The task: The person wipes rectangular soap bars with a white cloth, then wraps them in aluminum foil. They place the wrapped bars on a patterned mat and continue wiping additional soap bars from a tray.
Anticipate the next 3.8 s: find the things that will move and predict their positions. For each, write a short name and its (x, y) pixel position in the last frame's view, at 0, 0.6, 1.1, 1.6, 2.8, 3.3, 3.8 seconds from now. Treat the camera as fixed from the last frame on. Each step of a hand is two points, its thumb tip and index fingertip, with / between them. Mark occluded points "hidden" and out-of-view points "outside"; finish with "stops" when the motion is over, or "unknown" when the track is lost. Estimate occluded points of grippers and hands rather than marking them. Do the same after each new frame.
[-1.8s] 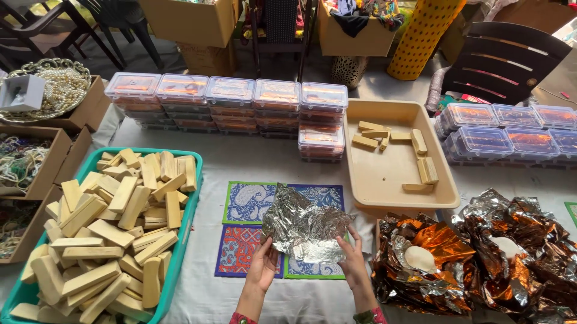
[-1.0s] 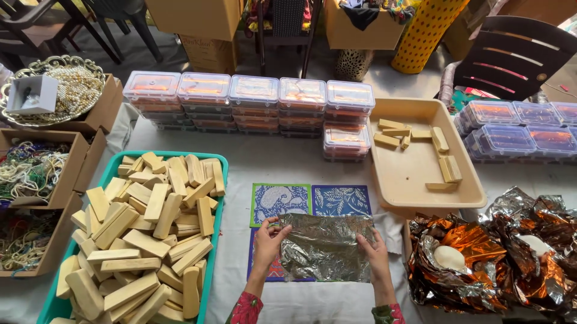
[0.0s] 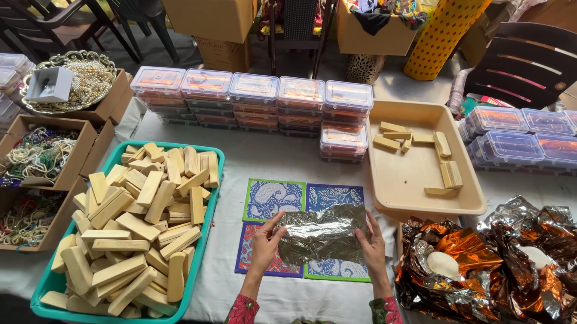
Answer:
silver and copper foil sheet: (322, 237) (323, 239) (318, 238) (313, 198) (326, 203) stops
left hand: (285, 229)/(282, 211) (288, 233)/(281, 213) (284, 232)/(278, 212) (286, 229)/(265, 211) unknown
right hand: (357, 231)/(367, 211) (362, 228)/(364, 214) (350, 230)/(351, 215) (342, 228)/(342, 218) (337, 235)/(347, 223) (337, 235)/(343, 225) (337, 235)/(342, 225)

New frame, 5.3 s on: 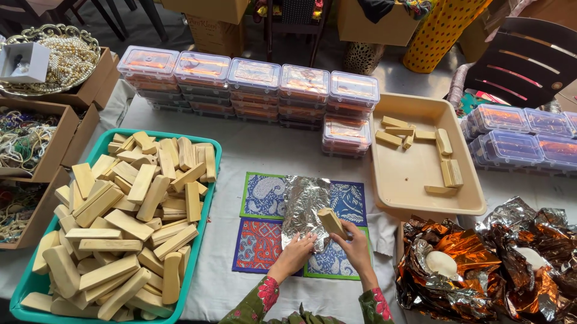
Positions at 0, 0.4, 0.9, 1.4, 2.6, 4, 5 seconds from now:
pale yellow rectangular soap bar: (332, 224) (312, 225) (310, 235) stops
left hand: (310, 252)/(311, 245) (316, 269)/(318, 243) (300, 241)/(300, 228) (301, 247)/(301, 227) (300, 246)/(294, 220) (301, 246)/(299, 227) (302, 248)/(297, 239)
right hand: (331, 235)/(338, 220) (312, 232)/(316, 218) (312, 240)/(313, 227) (310, 241)/(309, 226) (314, 246)/(314, 227) stops

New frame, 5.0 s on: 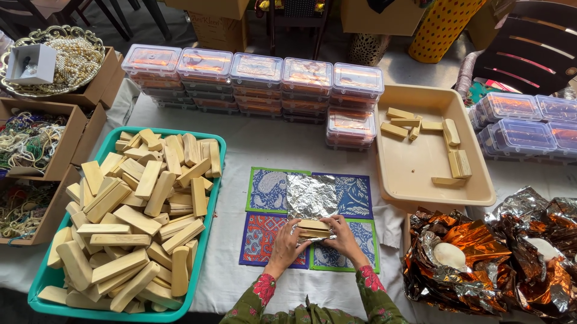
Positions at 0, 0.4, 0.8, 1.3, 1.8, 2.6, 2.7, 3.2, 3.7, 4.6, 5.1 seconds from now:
left hand: (308, 241)/(302, 232) (303, 239)/(308, 223) (300, 242)/(307, 224) (300, 241)/(307, 224) (301, 238)/(302, 228) (307, 244)/(312, 228) (306, 243)/(312, 228) (309, 238)/(313, 225) (310, 235)/(314, 221) (310, 238)/(313, 226) (311, 237)/(306, 213)
right hand: (321, 243)/(321, 220) (324, 240)/(320, 219) (329, 226)/(329, 214) (318, 235)/(320, 217) (319, 242)/(316, 225) (318, 241)/(317, 227) (318, 241)/(317, 227) (316, 243)/(315, 225) (319, 236)/(318, 219) stops

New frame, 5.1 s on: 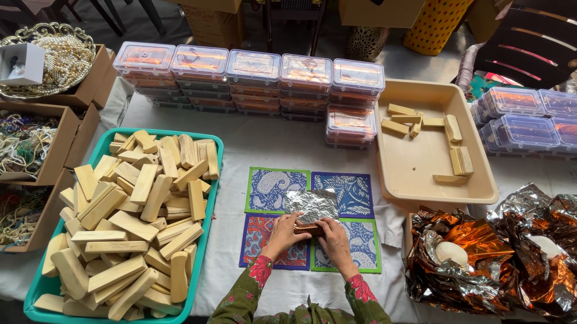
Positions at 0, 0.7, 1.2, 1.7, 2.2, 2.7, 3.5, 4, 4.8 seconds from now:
silver and copper foil sheet: (311, 212) (310, 211) (312, 212) (311, 220) (310, 220) (312, 221) (311, 225) (310, 226) (311, 232)
left hand: (309, 238)/(303, 213) (309, 236)/(309, 219) (306, 235)/(310, 219) (307, 243)/(308, 229) (307, 243)/(307, 227) (308, 236)/(302, 219) (305, 230)/(298, 221) (310, 241)/(309, 223) (305, 243)/(305, 224)
right hand: (319, 239)/(316, 220) (316, 234)/(314, 214) (317, 238)/(316, 219) (317, 245)/(315, 226) (318, 240)/(320, 224) (318, 234)/(318, 223) (318, 227)/(318, 221) (316, 230)/(317, 222) (314, 237)/(316, 223)

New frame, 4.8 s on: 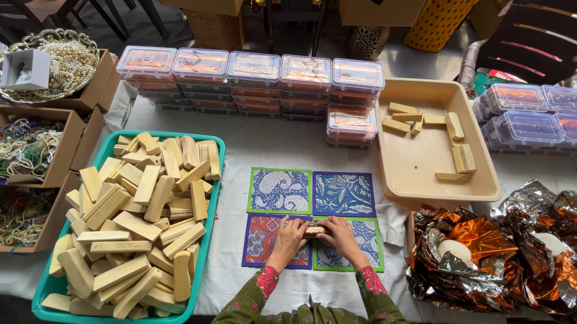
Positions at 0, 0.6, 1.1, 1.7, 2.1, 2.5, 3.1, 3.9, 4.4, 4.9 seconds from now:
left hand: (308, 242)/(308, 223) (314, 231)/(313, 229) (315, 232)/(321, 232) (305, 229)/(288, 211) (307, 238)/(302, 229) (305, 249)/(305, 247) (314, 237)/(314, 232) (313, 233)/(318, 222) (316, 232)/(320, 221) (292, 219)/(291, 213)
right hand: (317, 236)/(318, 222) (323, 224)/(319, 218) (326, 223)/(320, 223) (320, 236)/(320, 231) (321, 235)/(320, 229) (320, 234)/(318, 227) (318, 244)/(320, 232) (324, 230)/(322, 222) (330, 237)/(329, 222) (329, 236)/(328, 222)

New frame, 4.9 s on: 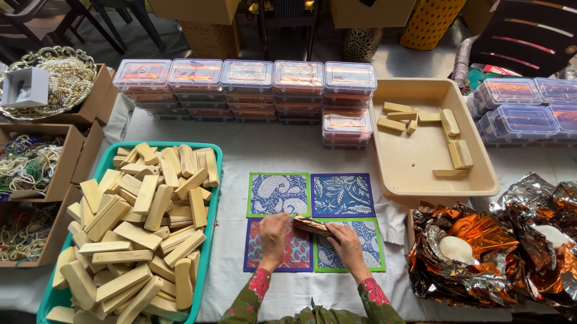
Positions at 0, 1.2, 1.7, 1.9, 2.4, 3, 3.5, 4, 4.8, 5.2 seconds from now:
silver and copper foil sheet: (316, 228) (324, 221) (290, 200) (271, 193) (271, 191) (268, 186) (264, 183) (263, 181) (259, 185) (259, 185)
left hand: (290, 222)/(288, 216) (313, 229)/(318, 213) (287, 212)/(280, 199) (269, 204)/(261, 194) (268, 204)/(257, 193) (266, 200)/(253, 185) (259, 194)/(253, 186) (262, 192)/(251, 177) (329, 257)/(320, 231) (329, 258)/(321, 232)
right hand: (328, 237)/(326, 223) (332, 233)/(337, 216) (342, 232)/(352, 219) (342, 232)/(351, 219) (342, 232)/(352, 219) (342, 231)/(352, 219) (343, 232)/(352, 219) (343, 231)/(353, 219) (343, 232)/(352, 220) (347, 230)/(367, 214)

